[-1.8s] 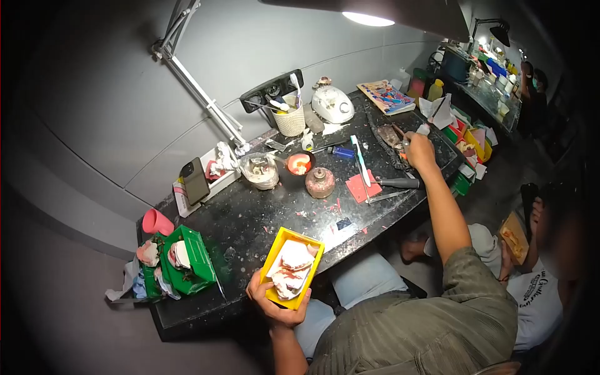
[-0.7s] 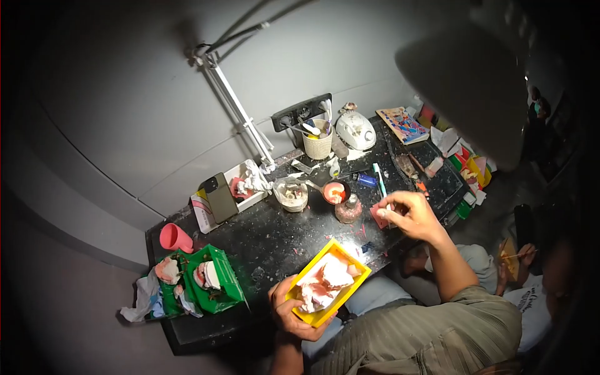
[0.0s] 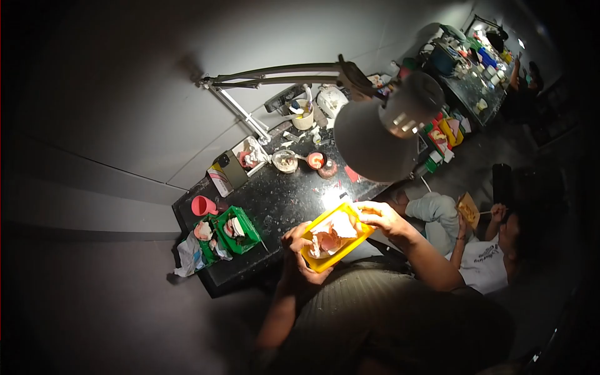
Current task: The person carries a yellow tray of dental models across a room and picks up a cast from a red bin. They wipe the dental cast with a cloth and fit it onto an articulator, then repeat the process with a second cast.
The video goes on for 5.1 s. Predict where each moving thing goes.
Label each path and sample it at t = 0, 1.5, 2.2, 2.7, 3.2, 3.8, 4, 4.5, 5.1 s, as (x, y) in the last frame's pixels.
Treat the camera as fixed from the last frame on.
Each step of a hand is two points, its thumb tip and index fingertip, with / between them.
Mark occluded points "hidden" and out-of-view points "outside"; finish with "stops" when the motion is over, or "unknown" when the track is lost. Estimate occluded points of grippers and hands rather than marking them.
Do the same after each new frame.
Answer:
yellow tray of dental models: (336, 235) (484, 305) (524, 314) (517, 324) (514, 344) (526, 312) (534, 296) (552, 248) (566, 184)
left hand: (332, 259)/(311, 239) (467, 326)/(488, 275) (516, 326)/(538, 288) (509, 325)/(529, 305) (511, 339)/(523, 331) (523, 308)/(530, 300) (531, 293)/(537, 284) (549, 248)/(553, 237) (565, 183)/(565, 177)
right hand: (360, 219)/(352, 209) (496, 325)/(499, 299) (518, 339)/(520, 320) (516, 341)/(516, 326) (509, 357)/(509, 350) (523, 323)/(522, 321) (533, 304)/(530, 303) (553, 253)/(551, 252) (568, 185)/(566, 183)

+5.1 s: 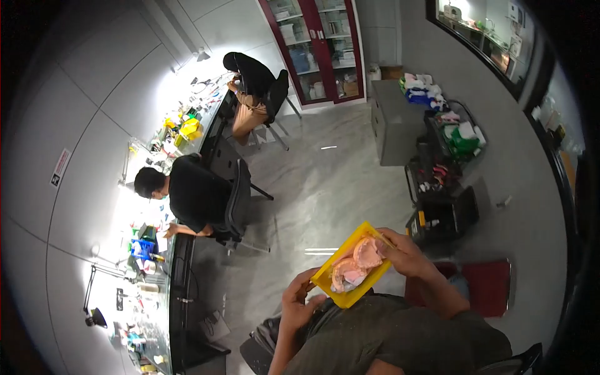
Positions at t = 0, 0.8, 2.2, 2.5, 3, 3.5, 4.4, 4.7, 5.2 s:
yellow tray of dental models: (354, 265) (275, 85) (205, 120) (205, 120) hidden hidden hidden hidden hidden
left hand: (326, 300)/(315, 273) (262, 93)/(261, 95) (230, 131)/(229, 134) (283, 118)/(283, 120) (360, 94)/(376, 104) unknown
right hand: (374, 246)/(369, 238) (286, 65)/(289, 67) (314, 134)/(316, 140) (326, 128)/(329, 134) (327, 138)/(346, 153) (344, 151)/(366, 172) (345, 193)/(342, 229) (318, 257)/(306, 281) outside

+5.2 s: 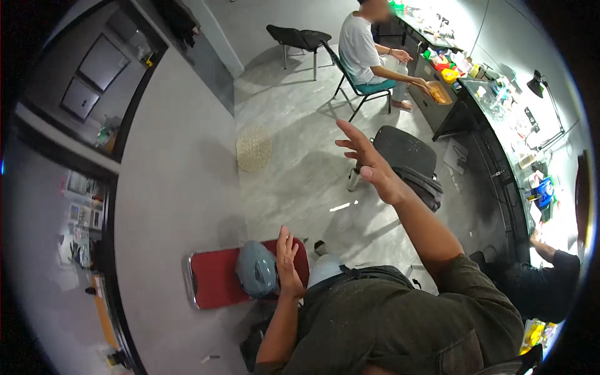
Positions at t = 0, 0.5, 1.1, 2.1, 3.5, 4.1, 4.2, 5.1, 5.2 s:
left hand: (284, 255)/(280, 228) (256, 109)/(266, 97) unknown
right hand: (361, 172)/(344, 125) (360, 140)/(362, 124) (319, 38)/(323, 41) outside/(318, 1) outside outside/(394, 1) outside/(398, 8) (396, 3)/(403, 16) (396, 4)/(404, 15)

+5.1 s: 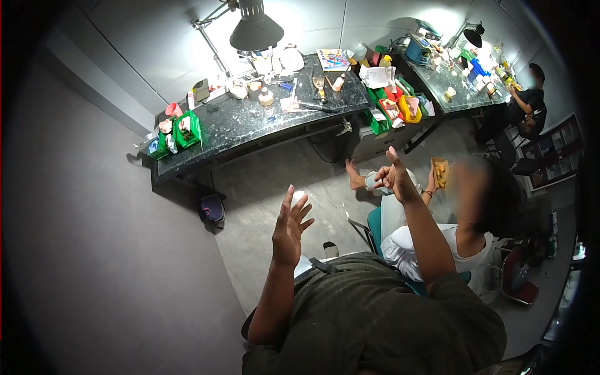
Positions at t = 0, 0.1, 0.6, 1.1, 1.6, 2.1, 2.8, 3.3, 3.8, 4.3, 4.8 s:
left hand: (282, 205)/(292, 189) (281, 210)/(291, 193) (280, 213)/(291, 197) (275, 198)/(289, 185) (243, 174)/(264, 169) (258, 128)/(274, 129) (315, 63)/(322, 71) (317, 63)/(323, 71) (314, 66)/(319, 74) (312, 69)/(316, 79) (309, 72)/(312, 83)
right hand: (390, 154)/(390, 151) (388, 155)/(390, 149) (384, 157)/(392, 148) (378, 154)/(388, 149) (358, 146)/(371, 147) (354, 113)/(367, 120) (359, 93)/(371, 97) (365, 107)/(378, 107) (382, 117)/(394, 119) (386, 122)/(394, 119) (391, 117)/(394, 122)

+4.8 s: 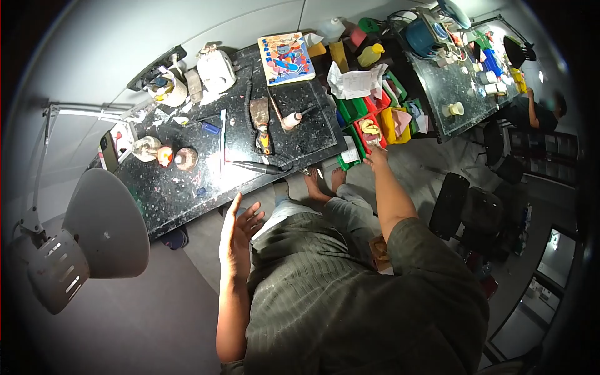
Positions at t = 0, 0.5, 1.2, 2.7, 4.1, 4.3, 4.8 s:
white plaster dental cast: (369, 128) (369, 128) (369, 128) (371, 131) (372, 136) stops
left hand: (229, 216)/(241, 194) (220, 215)/(235, 194) (222, 197)/(240, 180) (228, 206)/(246, 189) unknown
right hand: (368, 143)/(372, 144) (365, 136)/(366, 142) (368, 137)/(385, 133) (362, 147)/(376, 142) (366, 140)/(379, 138) (368, 144)/(383, 140) (370, 140)/(383, 134)

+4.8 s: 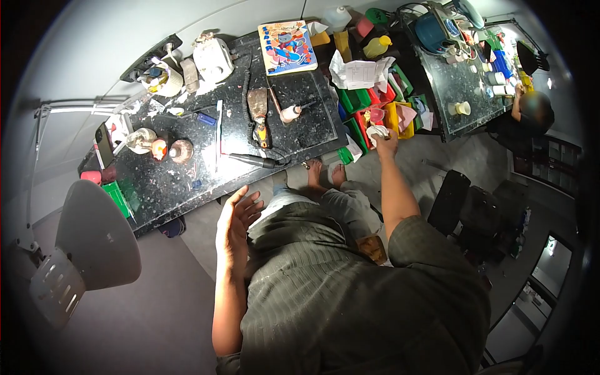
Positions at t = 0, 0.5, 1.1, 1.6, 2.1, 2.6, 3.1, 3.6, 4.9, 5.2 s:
white plaster dental cast: (378, 133) (378, 133) (368, 135) (316, 172) (248, 210) (233, 219) (250, 208) (359, 161) (270, 208) (243, 209)
left hand: (228, 206)/(247, 187) (226, 204)/(247, 186) (227, 203)/(249, 186) (231, 209)/(251, 187) (255, 234)/(240, 190) (242, 238)/(231, 200) (244, 228)/(241, 203) (253, 218)/(261, 200) (284, 217)/(269, 190) (252, 216)/(242, 195)
right hand: (372, 135)/(386, 129) (369, 137)/(385, 126) (364, 145)/(379, 125) (320, 185)/(328, 150) (252, 226)/(250, 189) (244, 234)/(233, 197) (261, 224)/(253, 189) (357, 168)/(369, 147) (385, 128)/(383, 130) (373, 141)/(373, 150)

